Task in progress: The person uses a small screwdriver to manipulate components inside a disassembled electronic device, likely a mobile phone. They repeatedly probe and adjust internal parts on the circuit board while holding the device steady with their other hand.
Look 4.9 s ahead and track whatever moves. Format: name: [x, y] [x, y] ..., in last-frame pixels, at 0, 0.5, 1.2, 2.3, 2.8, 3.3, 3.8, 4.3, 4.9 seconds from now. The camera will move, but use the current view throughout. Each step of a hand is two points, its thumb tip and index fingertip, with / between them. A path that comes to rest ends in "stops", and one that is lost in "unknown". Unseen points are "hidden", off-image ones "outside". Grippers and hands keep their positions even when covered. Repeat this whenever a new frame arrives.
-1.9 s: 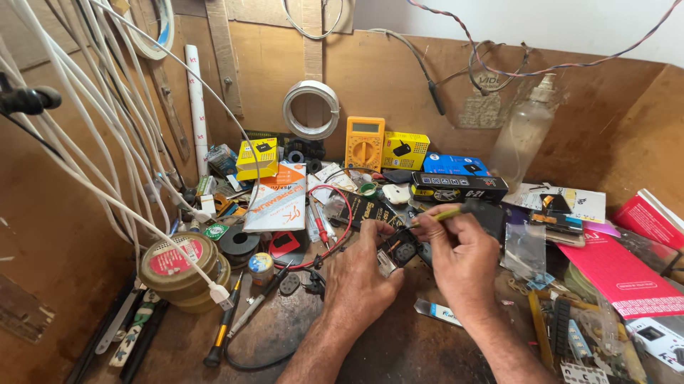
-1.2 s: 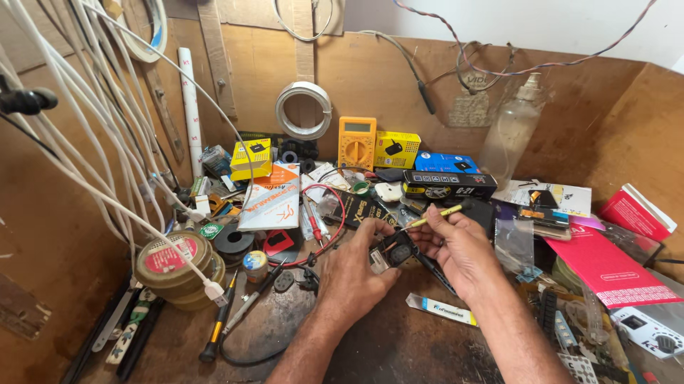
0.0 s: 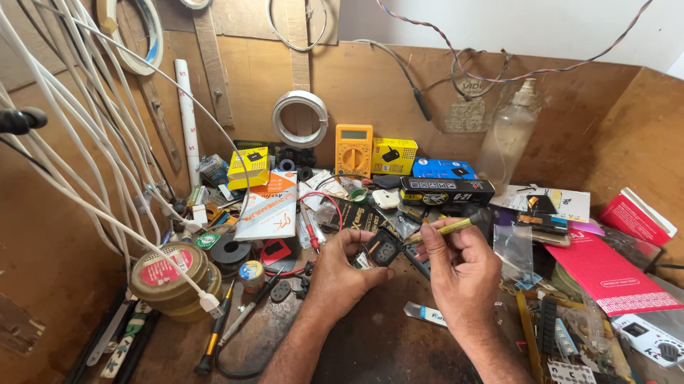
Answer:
yellow-green precision screwdriver: [445, 229] [456, 230] [438, 234] [437, 227] [448, 230] [429, 235] stops
left hand: [390, 275]/[372, 240] [392, 273]/[372, 241] [387, 272]/[368, 241] [388, 275]/[368, 244] [394, 258]/[363, 235] [361, 235]/[360, 234] [358, 235]/[359, 232] [354, 236]/[354, 232] [358, 241]/[347, 220]
right hand: [427, 230]/[429, 229] [440, 228]/[437, 228] [421, 237]/[422, 236] [424, 227]/[424, 227] [438, 226]/[432, 231] [417, 238]/[426, 249] [414, 240]/[427, 249] stops

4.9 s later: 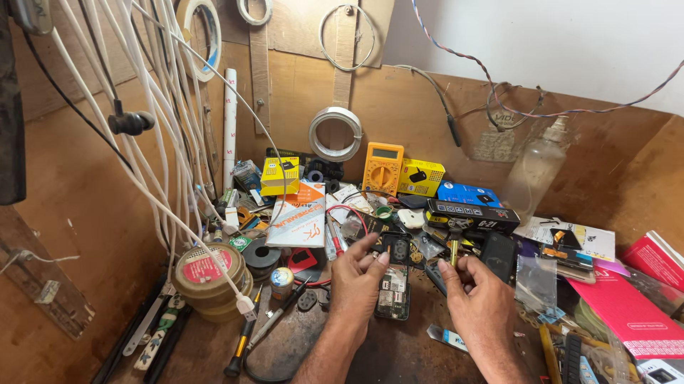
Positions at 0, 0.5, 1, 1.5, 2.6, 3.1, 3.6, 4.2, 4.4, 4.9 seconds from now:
yellow-green precision screwdriver: [454, 256] [458, 256] [459, 255] [457, 255] [474, 258] [460, 259] [447, 264] [439, 272] [446, 266] [464, 256]
left hand: [388, 257]/[377, 235] [387, 257]/[385, 240] [386, 256]/[388, 242] [376, 257]/[371, 229] [377, 264]/[375, 239] [378, 263]/[375, 240] [375, 253]/[378, 236] [372, 253]/[381, 236] [372, 254]/[381, 237] [383, 252]/[393, 241]
right hand: [442, 266]/[452, 274] [447, 264]/[454, 270] [454, 264]/[463, 260] [452, 263]/[462, 261] [463, 255]/[459, 251] [451, 258]/[446, 252] [433, 264]/[430, 258] [424, 271]/[424, 261] [434, 265]/[429, 259] [456, 253]/[451, 250]

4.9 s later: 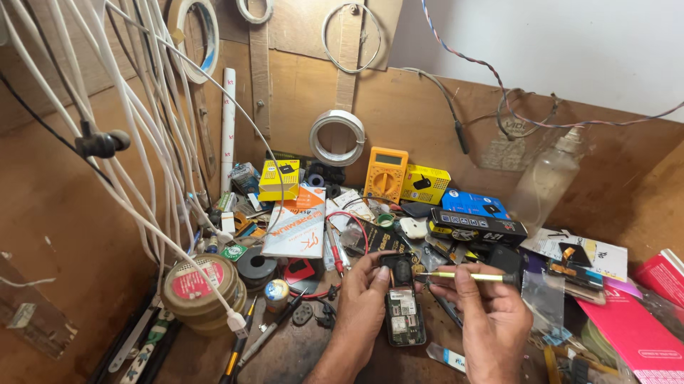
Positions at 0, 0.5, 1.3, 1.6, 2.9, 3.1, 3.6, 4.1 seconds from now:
yellow-green precision screwdriver: [470, 276] [481, 277] [478, 279] [511, 287] [480, 320] [477, 303] [506, 304] [465, 273]
opened black mobile phone: [402, 301] [404, 303] [401, 303] [413, 305] [400, 324] [405, 318] [402, 310] [394, 304]
left hand: [385, 266]/[396, 255] [391, 269]/[403, 255] [394, 267]/[403, 269] [412, 283]/[408, 280] [393, 305]/[395, 290] [419, 333]/[403, 292] [415, 330]/[410, 296] [407, 319]/[403, 289]
right hand: [462, 272]/[457, 267] [470, 271]/[468, 265] [474, 271]/[467, 277] [501, 293]/[511, 299] [506, 296]/[510, 293] [475, 308]/[489, 309] [504, 290]/[500, 280] [457, 276]/[488, 243]

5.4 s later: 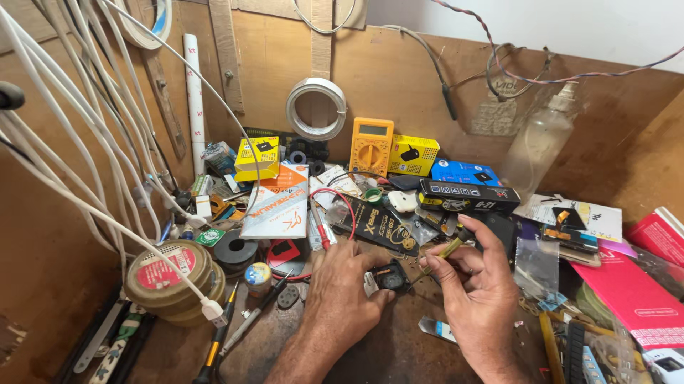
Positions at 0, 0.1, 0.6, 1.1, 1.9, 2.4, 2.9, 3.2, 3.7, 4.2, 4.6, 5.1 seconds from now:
yellow-green precision screwdriver: [445, 253] [441, 254] [437, 256] [436, 257] [434, 258] [432, 256] [433, 252] [436, 251] [436, 252] [440, 255] [441, 252] [429, 253]
right hand: [432, 260]/[462, 218] [430, 261]/[458, 219] [426, 262]/[455, 221] [426, 264]/[455, 224] [424, 265]/[453, 224] [420, 267]/[435, 234] [432, 262]/[447, 222] [431, 254]/[447, 217] [433, 260]/[449, 220] [434, 257]/[457, 222] [431, 258]/[454, 224] [422, 260]/[436, 228]

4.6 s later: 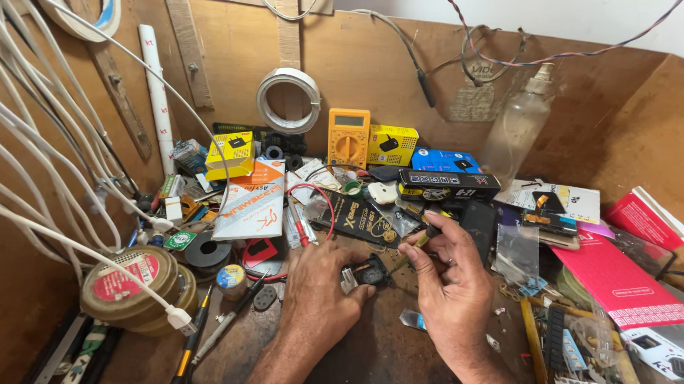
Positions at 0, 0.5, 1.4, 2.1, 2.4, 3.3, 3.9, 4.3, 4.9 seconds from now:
yellow-green precision screwdriver: [418, 244] [405, 246] [425, 240] [434, 236] [458, 230] [442, 224] [432, 231] [449, 234] [437, 237]
opened black mobile phone: [356, 275] [356, 275] [353, 277] [357, 274] [374, 273] [391, 271] stops
left hand: [372, 292]/[364, 255] [369, 292]/[364, 258] [355, 288]/[348, 245] [370, 304]/[337, 272] [386, 269]/[379, 249] [386, 266]/[379, 224] [388, 268]/[381, 224] stops
right hand: [410, 251]/[431, 214] [400, 253]/[413, 219] [415, 246]/[452, 203] [421, 240]/[456, 202] [449, 232]/[491, 200] [428, 230]/[472, 192] [419, 235]/[458, 200] [442, 234]/[478, 209] [422, 239]/[468, 205]

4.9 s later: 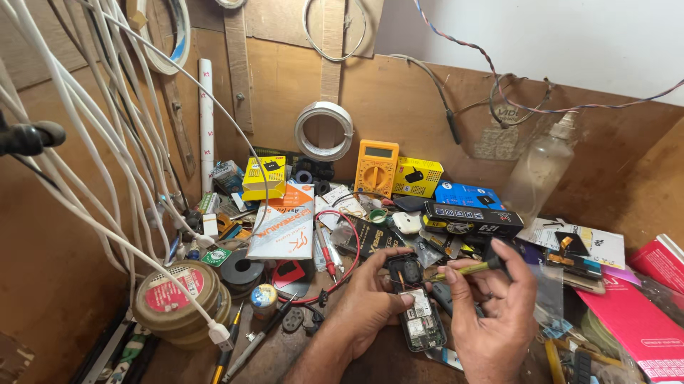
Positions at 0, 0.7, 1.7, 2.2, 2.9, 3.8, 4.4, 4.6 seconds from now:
yellow-green precision screwdriver: [466, 270] [453, 266] [477, 253] [477, 251] [462, 269] [478, 265] [460, 270] [457, 271]
left hand: [414, 299]/[410, 251] [415, 300]/[409, 253] [420, 308]/[423, 257] [420, 308]/[422, 258] [425, 301]/[414, 256] stops
right hand: [451, 271]/[498, 241] [444, 273]/[475, 235] [469, 255]/[512, 223] [467, 253]/[507, 222] [465, 266]/[484, 234] [474, 265]/[518, 235] [453, 273]/[489, 241] [450, 273]/[487, 243]

